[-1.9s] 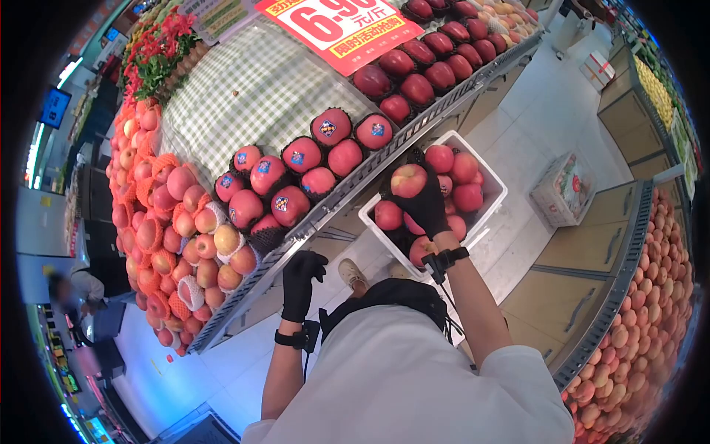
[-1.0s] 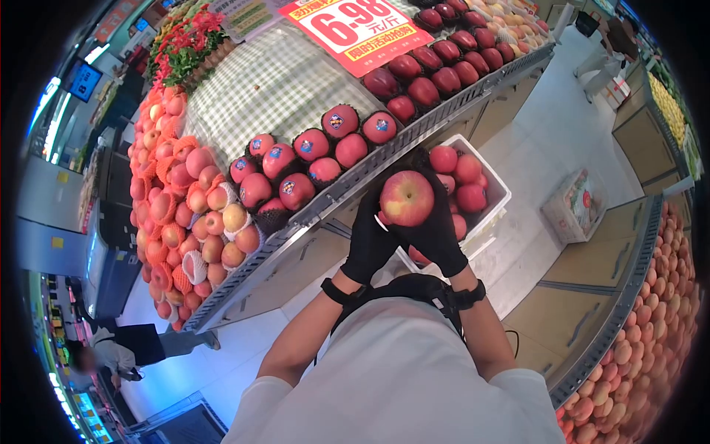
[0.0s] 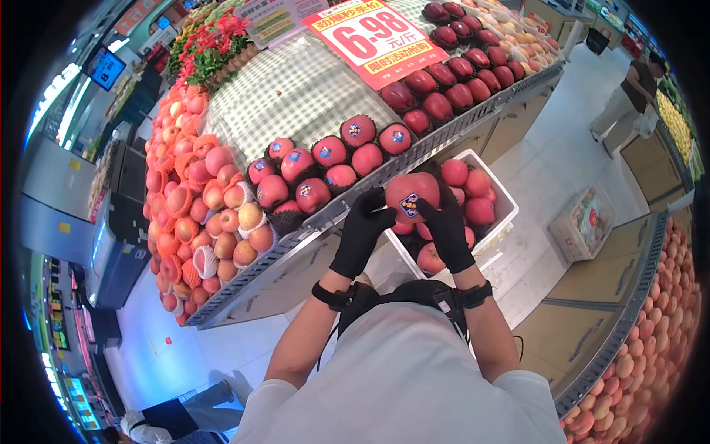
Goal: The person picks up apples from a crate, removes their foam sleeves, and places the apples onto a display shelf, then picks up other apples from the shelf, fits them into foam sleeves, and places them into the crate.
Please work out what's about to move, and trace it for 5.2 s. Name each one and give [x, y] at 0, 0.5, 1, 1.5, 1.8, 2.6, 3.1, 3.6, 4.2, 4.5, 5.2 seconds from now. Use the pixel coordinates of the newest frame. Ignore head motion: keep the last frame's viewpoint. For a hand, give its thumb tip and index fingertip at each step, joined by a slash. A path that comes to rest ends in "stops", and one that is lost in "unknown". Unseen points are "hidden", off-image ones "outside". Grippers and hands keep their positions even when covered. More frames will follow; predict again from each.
red apple with blue sticker: [412, 198] [401, 204] [401, 204] [409, 205] [397, 205] [370, 218] [338, 242] [327, 254] [385, 230] [394, 230] [368, 243]
black foam net sleeve: hidden hidden hidden hidden hidden [420, 187] [420, 187] [416, 181] [423, 186] [432, 203] [408, 215]
left hand: [391, 209]/[384, 192] [388, 211]/[385, 193] [394, 214]/[386, 195] [386, 216]/[379, 198] [417, 229]/[384, 185] [398, 231]/[378, 206] [349, 253]/[347, 232] [305, 256]/[332, 240] [380, 252]/[378, 214] [387, 250]/[390, 214] [363, 244]/[373, 218]
right hand: [419, 204]/[426, 180] [414, 221]/[409, 203] [419, 209]/[425, 186] [424, 216]/[426, 188] [396, 231]/[416, 188] [445, 252]/[447, 240] [442, 207]/[443, 204] [414, 180]/[416, 177] [424, 183]/[428, 179] [429, 205]/[431, 197] [420, 220]/[415, 210]

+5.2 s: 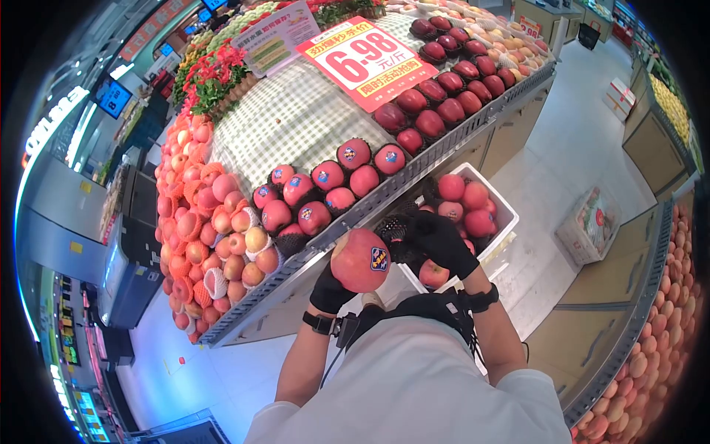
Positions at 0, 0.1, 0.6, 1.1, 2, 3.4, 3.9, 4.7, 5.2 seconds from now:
red apple with blue sticker: [361, 261] [358, 264] [377, 246] [418, 226] [422, 229] [485, 248] [470, 241] [482, 245] [481, 248]
black foam net sleeve: [393, 232] [392, 236] [393, 221] [374, 230] [384, 231] [415, 229] [428, 221] [420, 199] hidden
left hand: [356, 262]/[364, 237] [375, 276]/[369, 242] [379, 268]/[369, 229] [386, 237]/[370, 224] [375, 230]/[372, 224] [385, 230]/[393, 219] [402, 232]/[419, 217] [420, 205]/[423, 192] [427, 190]/[422, 191]
right hand: [409, 236]/[404, 227] [410, 234]/[402, 226] [381, 273]/[376, 221] [435, 234]/[414, 220] [426, 244]/[430, 211] [486, 260]/[475, 238] [485, 251]/[464, 232] [490, 250]/[479, 243] [489, 253]/[477, 245]

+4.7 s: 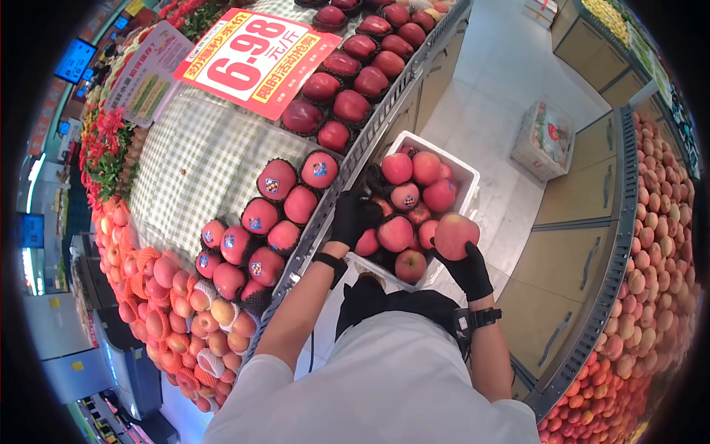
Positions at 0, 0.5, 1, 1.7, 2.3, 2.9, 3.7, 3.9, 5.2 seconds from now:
red apple with blue sticker: [456, 236] [455, 240] [445, 231] [421, 239] [443, 235] [448, 248] [422, 264] [429, 262] [391, 268]
black foam net sleeve: hidden [373, 193] [381, 201] [394, 222] [393, 235] [401, 253] [400, 267] [414, 258] [392, 272]
left hand: [373, 211]/[370, 193] [375, 192]/[368, 193] [372, 214]/[370, 207] [409, 257]/[402, 225] [378, 244]/[363, 230] [386, 261]/[393, 236] [399, 290]/[394, 251] [402, 288]/[405, 260] [415, 292]/[367, 250]
right hand: [468, 244]/[450, 230] [468, 249]/[449, 233] [460, 238]/[439, 221] [424, 257]/[424, 223] [431, 258]/[449, 217] [440, 276]/[452, 228] [402, 292]/[430, 235] [406, 292]/[439, 231] [431, 263]/[429, 257]

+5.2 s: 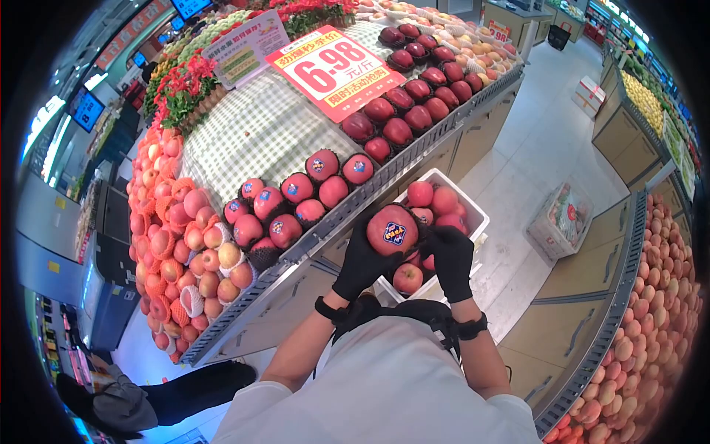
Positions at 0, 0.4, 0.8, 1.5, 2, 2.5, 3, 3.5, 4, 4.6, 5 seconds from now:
red apple with blue sticker: [393, 232] [393, 247] [405, 233] [393, 240] [376, 270] [347, 278] [312, 254] [277, 227] [270, 154] [272, 169] [275, 171]
black foam net sleeve: [393, 235] [393, 249] [401, 234] [392, 243] [368, 273] [338, 283] [307, 256] [273, 230] [266, 159] [269, 173] [273, 173]
left hand: [407, 255]/[379, 213] [398, 276]/[391, 218] [387, 254]/[368, 217] [373, 257]/[363, 231] [377, 305]/[362, 244] [353, 308]/[336, 254] [322, 277]/[302, 230] [280, 251]/[253, 209] [248, 248]/[239, 234] [244, 253]/[239, 239] [243, 247]/[242, 235]
right hand: [426, 238]/[425, 235] [407, 271]/[410, 218] [398, 261]/[419, 208] [385, 265]/[407, 218] [383, 298]/[373, 240] [368, 309]/[339, 257] [306, 279]/[301, 223] [270, 246]/[273, 203] [261, 170]/[265, 141] [263, 183]/[266, 160] [279, 156]/[286, 146]

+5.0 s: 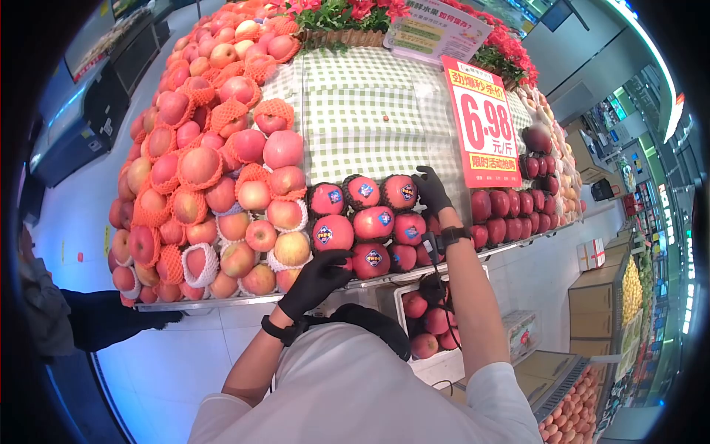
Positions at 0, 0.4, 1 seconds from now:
left hand: [347, 275]/[348, 256] [340, 264]/[345, 256] [336, 257]/[334, 270]
right hand: [409, 178]/[416, 170] [419, 189]/[418, 178] [450, 286]/[447, 291]

